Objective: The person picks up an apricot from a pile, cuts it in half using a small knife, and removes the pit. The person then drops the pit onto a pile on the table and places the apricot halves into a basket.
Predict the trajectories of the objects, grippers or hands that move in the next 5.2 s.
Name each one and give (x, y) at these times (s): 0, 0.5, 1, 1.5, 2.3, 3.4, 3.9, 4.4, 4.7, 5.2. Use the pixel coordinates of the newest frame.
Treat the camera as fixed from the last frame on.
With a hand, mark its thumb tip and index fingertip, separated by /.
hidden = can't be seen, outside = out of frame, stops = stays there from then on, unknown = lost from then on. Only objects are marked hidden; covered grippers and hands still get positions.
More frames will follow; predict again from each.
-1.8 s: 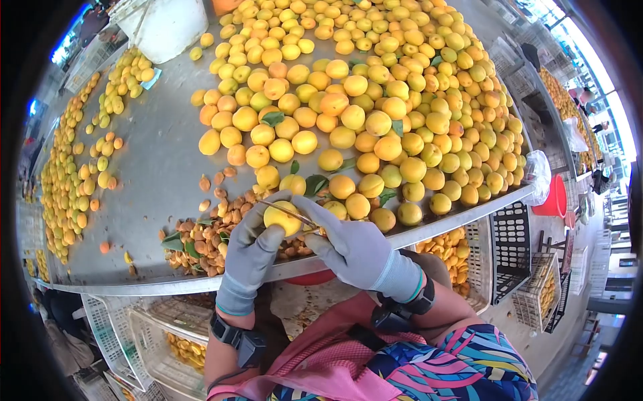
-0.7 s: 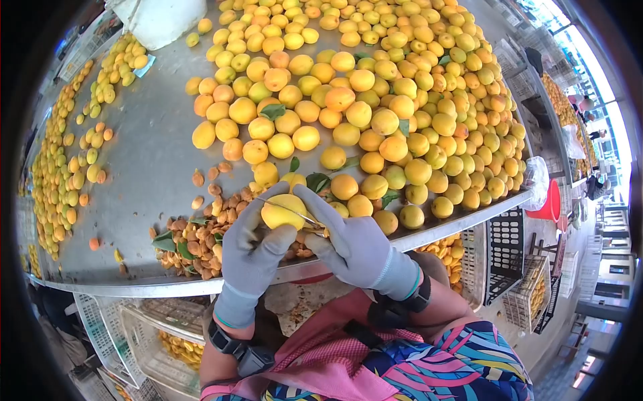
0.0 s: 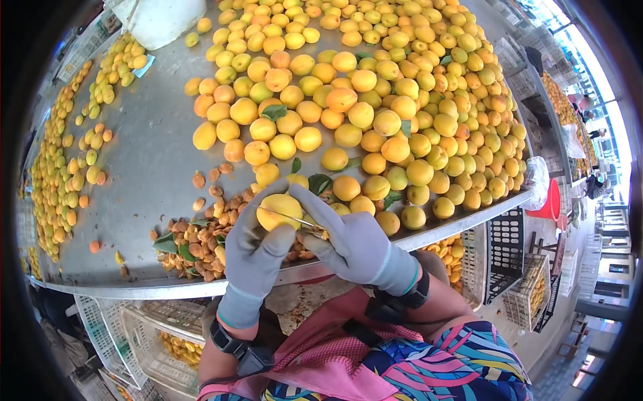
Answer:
red-handled curved knife: (315, 228) (312, 221) (313, 227) (306, 240) (346, 210) (370, 171) (381, 158) (375, 174) (368, 183) (324, 169)
yellow apricot (cut to the half with the pit): (279, 213) (283, 207) (283, 212) (277, 232) (254, 198) (227, 218) (268, 215) (298, 217) (299, 221) (301, 223)
yellow apricot half: hidden hidden hidden hidden (333, 192) (276, 215) stops
brown apricot pit: hidden hidden hidden hidden (256, 200) (226, 220) (269, 218) (298, 223) (300, 227) hidden
left hand: (290, 225)/(276, 183) (281, 217)/(273, 186) (306, 225)/(285, 195) (296, 243)/(288, 211) (270, 205)/(257, 168) (218, 214)/(225, 183) (291, 219)/(278, 190) (325, 218)/(311, 202) (329, 231)/(314, 203) (328, 233)/(317, 212)
right hand: (311, 242)/(305, 184) (303, 236)/(305, 177) (299, 242)/(291, 174) (280, 270)/(264, 202) (323, 221)/(319, 176) (378, 144)/(350, 122) (385, 130)/(354, 132) (322, 179)/(322, 153) (328, 193)/(317, 167) (276, 186)/(274, 178)

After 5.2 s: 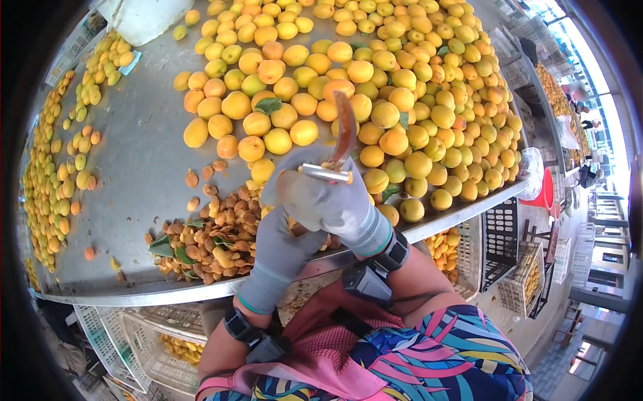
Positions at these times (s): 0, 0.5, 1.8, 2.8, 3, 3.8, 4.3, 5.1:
red-handled curved knife: (330, 170) (356, 145) (347, 170) (487, 233) (471, 234) (370, 247) (353, 284) (486, 239)
yellow apricot (cut to the half with the pit): (301, 222) (303, 225) (267, 214) (238, 214) (225, 231) (214, 294) (287, 333) hidden
left hand: (329, 231)/(316, 209) (331, 236)/(323, 206) (269, 219)/(270, 187) (242, 221)/(237, 186) (229, 236)/(224, 204) (213, 302)/(206, 267) (284, 331)/(252, 302) (285, 231)/(282, 199)
right hand: (280, 190)/(276, 181) (356, 129)/(332, 156) (323, 191)/(303, 169) (475, 237)/(464, 223) (457, 237)/(445, 229) (354, 258)/(333, 251) (341, 302)/(310, 292) (477, 244)/(471, 229)

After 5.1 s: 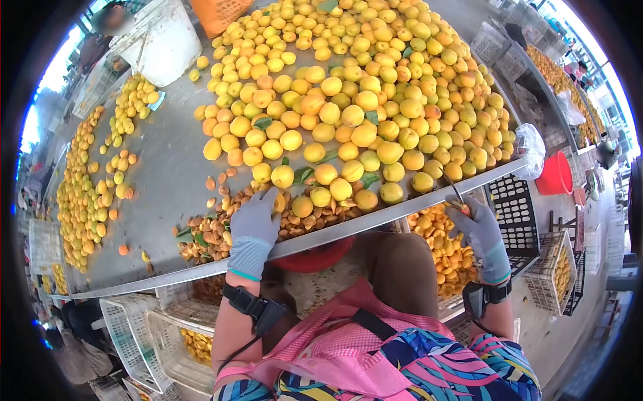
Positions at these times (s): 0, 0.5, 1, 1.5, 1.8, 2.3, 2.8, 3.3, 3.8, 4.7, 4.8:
red-handled curved knife: (464, 207) (381, 148) (376, 149) (390, 122) (371, 115) (315, 92) (291, 110) (274, 136) (286, 155) (274, 172) (273, 171)
yellow apricot half: (277, 203) (282, 196) (285, 195) (277, 211) (267, 209) (170, 304) hidden hidden hidden hidden hidden
orange apricot (cut to the half with the pit): hidden hidden hidden hidden hidden hidden hidden (264, 156) (273, 178) (259, 177) (259, 179)
left hand: (277, 215)/(274, 190) (283, 204)/(273, 187) (286, 203)/(279, 183) (284, 215)/(274, 194) (269, 200)/(263, 191) (160, 301)/(158, 297) (203, 365)/(202, 364) (153, 311)/(150, 302) (274, 190)/(273, 165) (239, 169)/(268, 168) (232, 173)/(264, 171)
right hand: (452, 211)/(449, 201) (368, 151)/(355, 143) (364, 150)/(358, 145) (376, 125)/(372, 122) (356, 116)/(353, 117) (301, 104)/(304, 89) (283, 126)/(292, 115) (267, 140)/(261, 147) (271, 150)/(273, 168) (270, 177)/(272, 156) (268, 179)/(270, 155)

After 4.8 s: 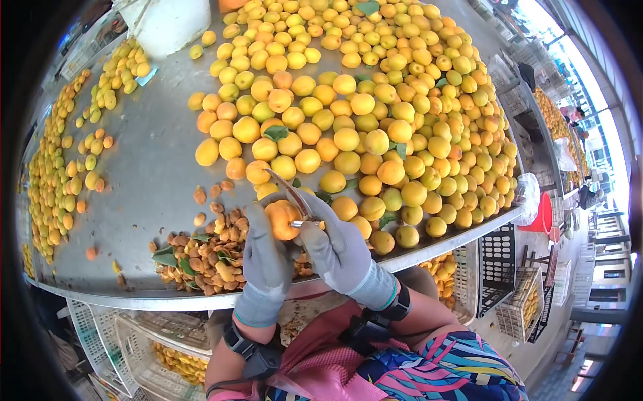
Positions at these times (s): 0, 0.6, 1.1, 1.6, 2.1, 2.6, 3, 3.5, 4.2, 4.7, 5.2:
red-handled curved knife: (308, 219) (298, 214) (319, 177) (295, 199) (297, 198) (288, 196) (300, 207) (304, 211) (294, 217) stops
orange apricot (cut to the half with the pit): (282, 220) (270, 210) (279, 213) (277, 205) (273, 203) (263, 200) (263, 198) (246, 191) (262, 195) (262, 197) (272, 197)
left hand: (251, 212)/(285, 205) (239, 204)/(269, 188) (277, 223)/(259, 189) (273, 197)/(274, 185) (270, 209)/(265, 187) (239, 190)/(261, 177) (280, 205)/(256, 183) (212, 186)/(245, 171) (229, 189)/(267, 175) (237, 191)/(267, 183) (256, 197)/(269, 178)
right hand: (306, 232)/(302, 191) (290, 225)/(290, 184) (310, 194)/(316, 167) (293, 212)/(294, 179) (286, 205)/(293, 174) (296, 188)/(273, 211) (298, 214)/(294, 188) (298, 221)/(297, 187) (287, 233)/(296, 181) (283, 236)/(294, 182) (287, 230)/(300, 174)

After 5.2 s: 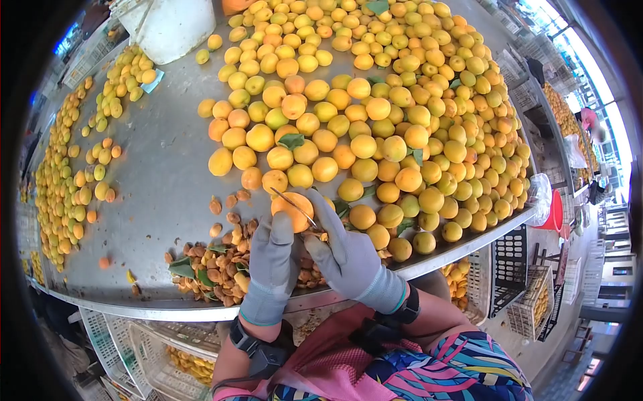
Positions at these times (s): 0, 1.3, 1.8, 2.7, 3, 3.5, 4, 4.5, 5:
red-handled curved knife: (318, 230) (326, 233) (325, 229) (323, 234) (318, 237) (338, 220) (459, 263) (485, 288) (438, 227)
orange apricot (cut to the half with the pit): (292, 212) (297, 218) (298, 213) (295, 216) (293, 221) (276, 230) (315, 242) (342, 256) (345, 251)
orange apricot half: hidden hidden hidden hidden hidden (318, 200) (451, 243) hidden hidden
left hand: (276, 214)/(288, 191) (311, 234)/(291, 193) (309, 228)/(293, 196) (311, 228)/(287, 195) (310, 230)/(289, 197) (260, 224)/(282, 195) (324, 252)/(312, 206) (354, 267)/(344, 230) (368, 261)/(350, 231)
right hand: (309, 246)/(321, 189) (315, 248)/(319, 192) (313, 246)/(320, 190) (310, 250)/(320, 191) (312, 252)/(317, 196) (335, 232)/(324, 203) (457, 269)/(447, 267) (478, 292)/(474, 294) (416, 222)/(413, 196)

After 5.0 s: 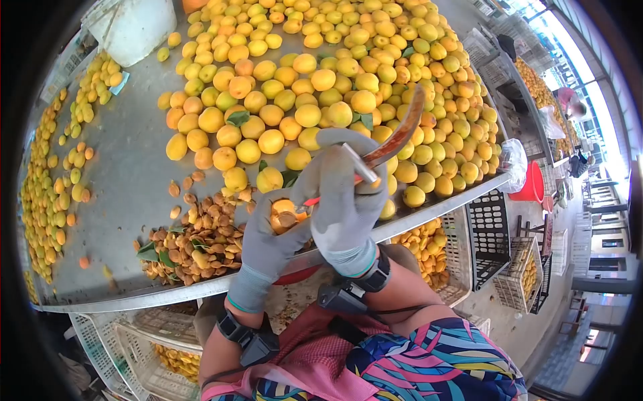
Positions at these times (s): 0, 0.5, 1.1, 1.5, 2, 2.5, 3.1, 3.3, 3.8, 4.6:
red-handled curved knife: (362, 166) (318, 183) (332, 143) (306, 148) (393, 206) (290, 182) (271, 165) (268, 173) (295, 169) (263, 193)
orange apricot (cut to the half with the pit): (286, 215) (281, 217) (280, 212) (251, 205) (370, 212) hidden hidden hidden hidden hidden
greenish-yellow apricot: (269, 180) (269, 180) (269, 180) (269, 180) (269, 180) (269, 181) (252, 174) (249, 180) (259, 185) (238, 191)
left hand: (312, 224)/(290, 194) (312, 225)/(291, 197) (300, 219)/(299, 205) (245, 200)/(238, 188) (244, 185)/(269, 161) (201, 188)/(223, 174) (230, 186)/(239, 164) (235, 189)/(240, 162) (263, 202)/(229, 151) (233, 205)/(227, 160)
right hand: (333, 162)/(329, 137) (273, 192)/(280, 156) (344, 123)/(319, 128) (290, 144)/(284, 148) (377, 225)/(376, 201) (282, 197)/(289, 163) (246, 175)/(250, 160) (245, 187)/(242, 158) (275, 184)/(261, 164) (253, 206)/(249, 153)

